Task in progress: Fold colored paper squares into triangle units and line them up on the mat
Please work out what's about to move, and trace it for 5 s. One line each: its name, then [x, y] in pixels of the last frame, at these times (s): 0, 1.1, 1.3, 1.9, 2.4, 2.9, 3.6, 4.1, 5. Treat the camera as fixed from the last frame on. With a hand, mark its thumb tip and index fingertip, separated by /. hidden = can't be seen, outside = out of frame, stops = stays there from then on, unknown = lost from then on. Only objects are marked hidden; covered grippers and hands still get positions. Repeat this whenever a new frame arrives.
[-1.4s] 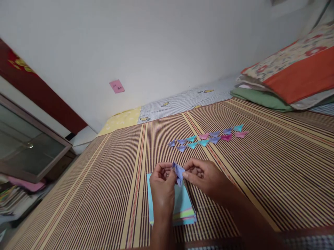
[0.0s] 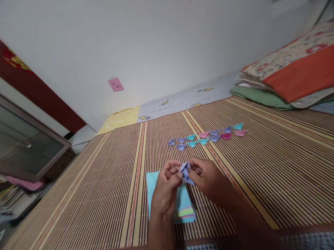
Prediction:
left hand: [185, 172]/[181, 165] [181, 170]/[175, 162] [182, 170]/[175, 162] [185, 170]/[178, 163] [181, 166]/[176, 164] [183, 170]/[177, 165] [182, 168]/[179, 167] [187, 171]/[184, 171] [185, 173]/[183, 168]
right hand: [188, 172]/[192, 177] [189, 170]/[188, 172] [186, 172]/[187, 173] [190, 170]/[190, 178] [187, 174]/[187, 179] [187, 173]/[187, 180] [191, 168]/[194, 171] [189, 171]/[191, 176] [191, 173]/[177, 166]

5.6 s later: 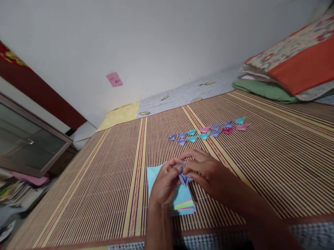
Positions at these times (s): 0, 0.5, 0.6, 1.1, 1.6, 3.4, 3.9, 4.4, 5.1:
purple folded paper unit: [184, 176] [190, 162] [190, 162] [186, 164] [184, 160] [171, 145] stops
left hand: [184, 167]/[185, 164] [180, 160]/[178, 161] [184, 161]/[177, 163] [180, 163]/[179, 167] [173, 162]/[175, 168] [166, 140]/[163, 138] [169, 136]/[167, 134] unknown
right hand: [188, 170]/[187, 181] [197, 156]/[195, 164] [195, 156]/[193, 163] [188, 161]/[186, 167] [197, 152]/[196, 154] [215, 139]/[213, 142] [214, 140]/[212, 143] [212, 140]/[211, 144] [208, 150]/[213, 161]

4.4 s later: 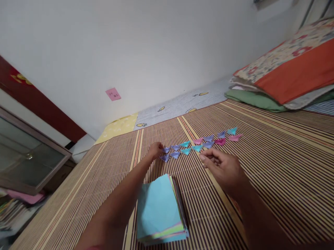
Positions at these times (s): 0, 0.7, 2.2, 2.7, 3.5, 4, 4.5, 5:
light blue paper square: [159, 206] [159, 206] [159, 206] [156, 211] outside hidden hidden hidden
right hand: [201, 155]/[200, 159] [198, 166]/[203, 178] [191, 231]/[187, 231] [196, 223]/[194, 225] [192, 236]/[187, 215] outside unknown

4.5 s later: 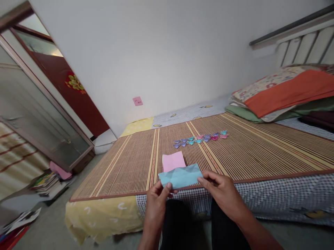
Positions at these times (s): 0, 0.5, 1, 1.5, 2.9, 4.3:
light blue paper square: [181, 177] [184, 184] [191, 192] [193, 200] [192, 191] [182, 192]
left hand: [172, 182]/[173, 184] [175, 187]/[172, 179] [181, 189]/[181, 186] [183, 189]/[183, 194] [185, 191]/[183, 194] [184, 192]/[181, 190]
right hand: [197, 177]/[203, 187] [199, 184]/[201, 176] [198, 185]/[201, 185] [199, 190]/[200, 198] [199, 190]/[203, 191] [205, 199]/[195, 199]

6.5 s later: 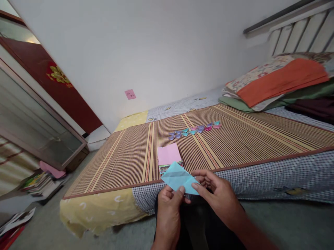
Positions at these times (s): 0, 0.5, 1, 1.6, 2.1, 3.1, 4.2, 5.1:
light blue paper square: [180, 179] [184, 176] [188, 181] [183, 179] [180, 180] [189, 192] stops
left hand: [187, 184]/[186, 184] [183, 184]/[187, 186] [186, 189]/[186, 179] [179, 184]/[174, 181] [181, 182]/[181, 180] [185, 190]/[189, 188] [182, 190]/[185, 183] [186, 193]/[186, 191]
right hand: [192, 182]/[192, 178] [196, 178]/[196, 183] [198, 187]/[193, 167] [190, 184]/[193, 190] [195, 182]/[197, 187] [193, 195]/[186, 184] [201, 185]/[189, 183] [195, 180]/[198, 190]

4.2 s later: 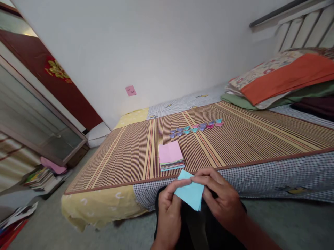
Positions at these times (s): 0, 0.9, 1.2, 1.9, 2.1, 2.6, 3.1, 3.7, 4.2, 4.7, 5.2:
light blue paper square: [190, 190] [191, 190] [188, 190] [184, 188] [186, 190] [187, 195] [189, 199] [191, 199] [191, 201] [190, 202] [191, 204]
left hand: [184, 189]/[187, 182] [189, 192]/[188, 190] [187, 189]/[187, 186] [179, 184]/[180, 183] [183, 187]/[183, 183] [181, 185]/[175, 178] [185, 187]/[179, 182] [189, 195]/[182, 190] [184, 190]/[182, 199] [183, 190]/[180, 199] [189, 189]/[184, 194]
right hand: [204, 184]/[191, 182] [198, 179]/[201, 189] [196, 182]/[193, 177] [194, 192]/[189, 189] [193, 185]/[192, 191] [191, 185]/[197, 193] [189, 186]/[194, 195] [194, 185]/[198, 195] [195, 187]/[198, 197] [193, 187]/[197, 198] [190, 189]/[196, 199]

